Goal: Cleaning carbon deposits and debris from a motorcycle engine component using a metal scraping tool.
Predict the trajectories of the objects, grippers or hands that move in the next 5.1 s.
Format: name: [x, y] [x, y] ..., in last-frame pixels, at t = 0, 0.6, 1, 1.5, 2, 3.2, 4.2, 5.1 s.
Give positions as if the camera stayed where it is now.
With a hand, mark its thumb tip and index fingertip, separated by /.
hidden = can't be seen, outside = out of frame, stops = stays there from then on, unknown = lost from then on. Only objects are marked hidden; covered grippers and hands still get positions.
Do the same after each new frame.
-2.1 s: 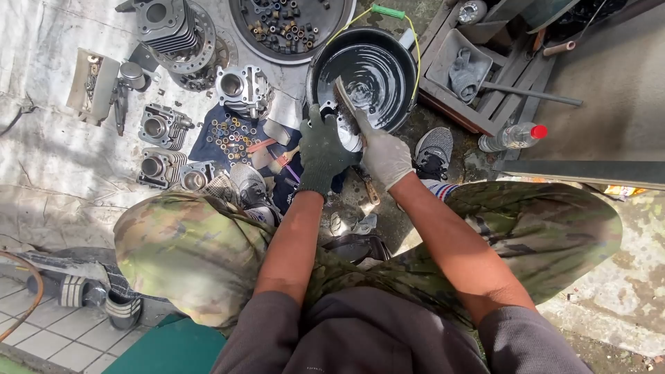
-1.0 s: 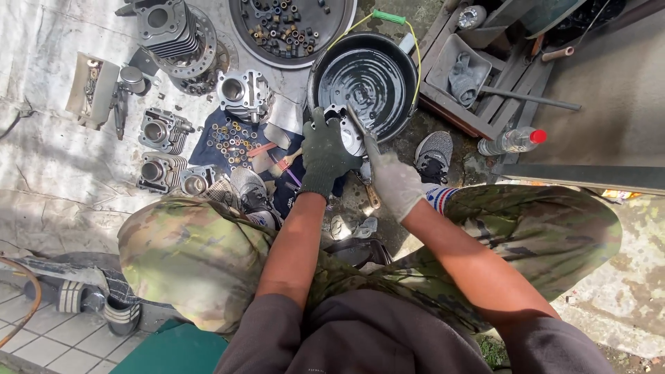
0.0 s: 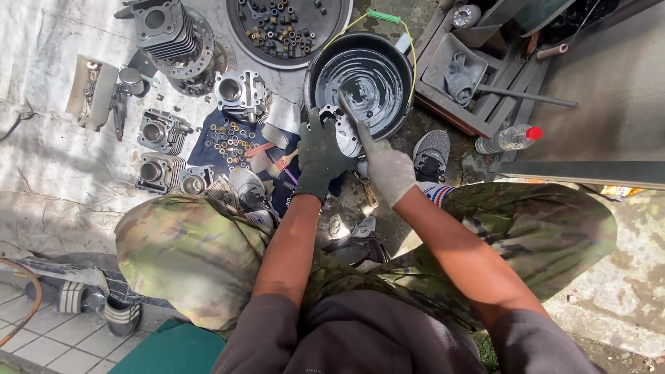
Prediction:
wire brush with orange handle: [355, 123] [361, 116] [337, 113] [347, 122] [364, 148] [374, 137] [364, 143] [368, 141]
left hand: [341, 128]/[331, 122] [351, 161]/[329, 125] [353, 164]/[329, 127] [342, 129]/[327, 116] [346, 129]/[326, 122] [344, 168]/[333, 121] [363, 157]/[322, 112] [343, 158]/[330, 116]
right hand: [361, 165]/[358, 125] [381, 156]/[365, 119] [361, 146]/[341, 120] [364, 159]/[349, 125] [383, 188]/[367, 155] [382, 163]/[376, 139] [376, 177]/[371, 157] [378, 173]/[372, 142]

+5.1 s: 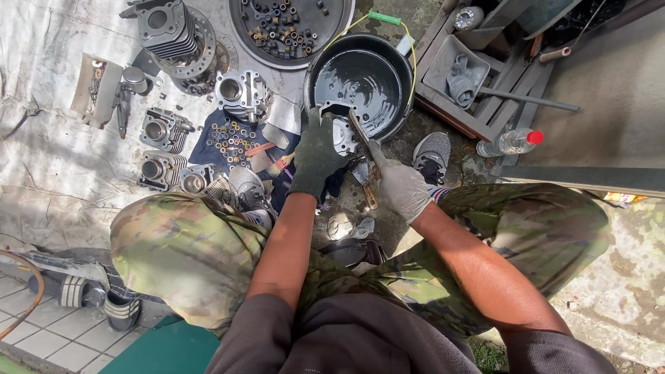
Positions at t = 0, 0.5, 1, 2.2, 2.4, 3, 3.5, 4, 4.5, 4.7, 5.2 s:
wire brush with orange handle: [367, 142] [361, 132] [370, 112] [373, 137] [364, 120] [369, 137] [364, 149] [359, 152] [357, 120] [366, 140] [385, 140]
left hand: [342, 159]/[330, 117] [332, 118]/[322, 115] [337, 121]/[331, 113] [338, 141]/[336, 111] [340, 138]/[331, 108] [322, 150]/[340, 120] [321, 162]/[334, 113] [350, 172]/[322, 110] [342, 168]/[330, 111] [335, 169]/[336, 113] [346, 165]/[331, 107]
right hand: [376, 175]/[371, 144] [372, 175]/[366, 137] [378, 152]/[372, 117] [389, 172]/[372, 136] [379, 165]/[367, 129] [383, 181]/[375, 144] [369, 191]/[371, 180] [366, 189]/[365, 178] [370, 161]/[361, 125] [369, 187]/[369, 144] [385, 176]/[391, 143]

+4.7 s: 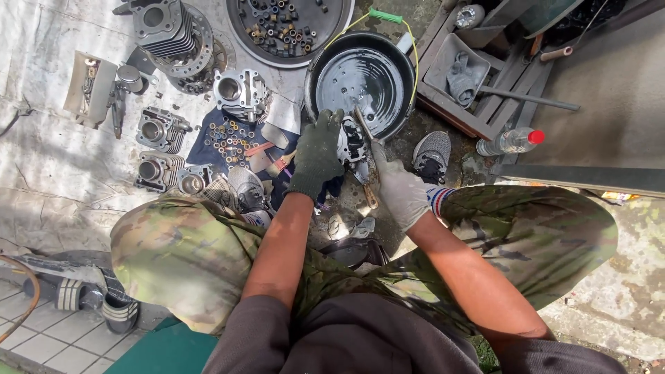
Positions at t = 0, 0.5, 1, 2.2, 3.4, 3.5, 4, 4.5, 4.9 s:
wire brush with orange handle: [370, 140] [390, 141] [375, 112] [380, 107] [388, 125] [388, 132] [379, 142] [400, 126] [382, 142]
left hand: [338, 170]/[339, 112] [349, 165]/[334, 107] [351, 157]/[316, 111] [345, 157]/[328, 127] [352, 136]/[338, 122] [355, 136]/[342, 120] [356, 166]/[349, 150] [346, 135]/[338, 145] [353, 142]/[350, 147]
right hand: [373, 188]/[374, 144] [390, 177]/[396, 143] [357, 143]/[379, 119] [373, 145]/[383, 116] [388, 155]/[394, 131] [388, 158]/[393, 138] [380, 169]/[383, 151] [401, 164]/[406, 134] [389, 178]/[389, 149]

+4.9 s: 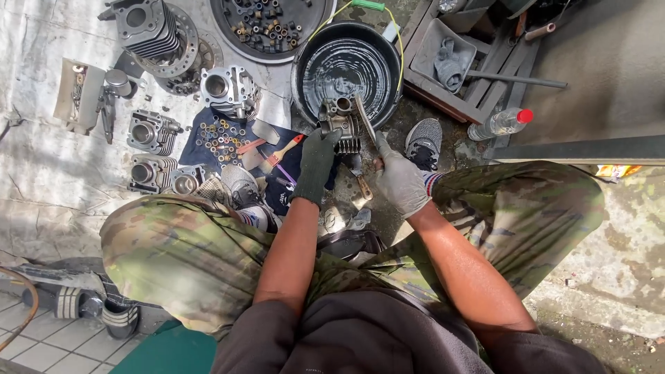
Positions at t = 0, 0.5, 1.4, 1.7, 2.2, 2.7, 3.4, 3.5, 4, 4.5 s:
wire brush with orange handle: [369, 129] [369, 129] [363, 148] [357, 150] [352, 149] [356, 140] [351, 156] [357, 150] [351, 146] [358, 145]
left hand: [340, 131]/[338, 136] [332, 122]/[323, 130] [328, 124]/[322, 107] [333, 123]/[329, 108] [328, 125]/[326, 110] [329, 129]/[325, 112] [327, 129]/[322, 117] [331, 131]/[326, 115] [323, 131]/[316, 120] [325, 133]/[322, 122]
right hand: [377, 164]/[376, 135] [378, 164]/[376, 138] [372, 189]/[369, 167] [371, 190]/[363, 166] [361, 188]/[353, 156] [367, 176]/[360, 147] [363, 194]/[355, 163] [368, 186]/[360, 157] [363, 180]/[353, 152] [373, 181]/[362, 149]

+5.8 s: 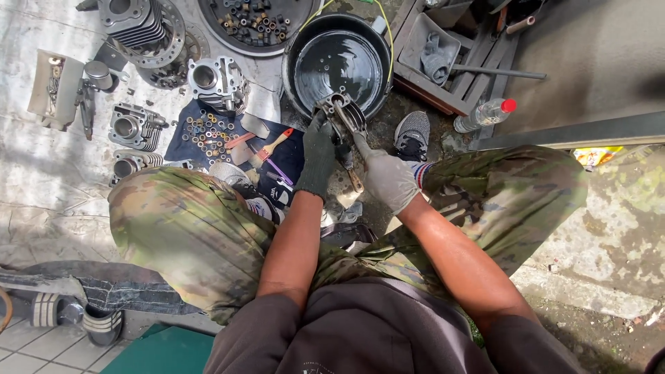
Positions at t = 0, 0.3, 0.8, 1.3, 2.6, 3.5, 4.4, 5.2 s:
wire brush with orange handle: [352, 130] [351, 133] [352, 146] [356, 124] [352, 139] [363, 133] [353, 133] [353, 153]
left hand: [328, 120]/[324, 106] [325, 124]/[322, 111] [326, 127]/[326, 117] [327, 124]/[325, 114] [322, 126]/[322, 116] [322, 125]/[322, 117] [314, 127]/[313, 120] [312, 133]/[311, 125]
right hand: [365, 170]/[353, 138] [368, 177]/[360, 154] [374, 186]/[357, 151] [379, 162]/[362, 129] [374, 179]/[357, 146] [378, 179]/[371, 146] [367, 168]/[358, 134] [369, 179]/[356, 154]

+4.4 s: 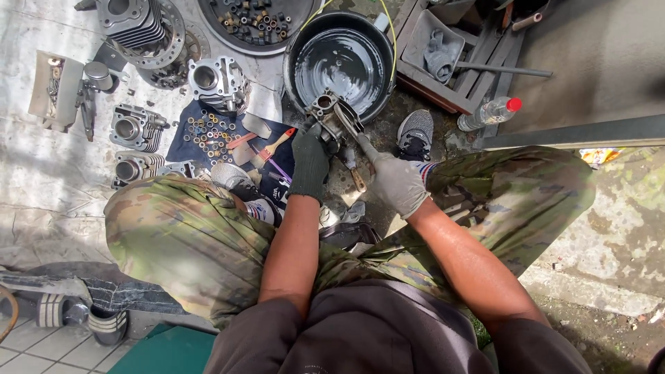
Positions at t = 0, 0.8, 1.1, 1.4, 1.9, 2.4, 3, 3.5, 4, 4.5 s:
finned metal cylinder head: [332, 119] [330, 124] [334, 122] [334, 121] [334, 122] [323, 126] [304, 112] [308, 115] [336, 123] [336, 120]
wire brush with orange handle: [355, 134] [355, 155] [363, 152] [366, 154] [408, 93] [368, 181] [374, 166] [382, 150] [380, 93] [366, 84]
left hand: [315, 127]/[314, 119] [314, 133]/[313, 124] [321, 124]/[319, 118] [326, 127]/[321, 120] [331, 122]/[323, 116] [317, 130]/[309, 123] [281, 126]/[275, 114] [288, 128]/[285, 122] [316, 129]/[313, 122] [320, 122]/[319, 117]
right hand: [369, 170]/[360, 135] [372, 181]/[358, 156] [375, 177]/[369, 154] [388, 177]/[376, 159] [410, 134]/[420, 102] [375, 198]/[376, 191] [359, 193]/[363, 192] [388, 167]/[389, 159] [378, 123]/[385, 113] [357, 116]/[369, 107]

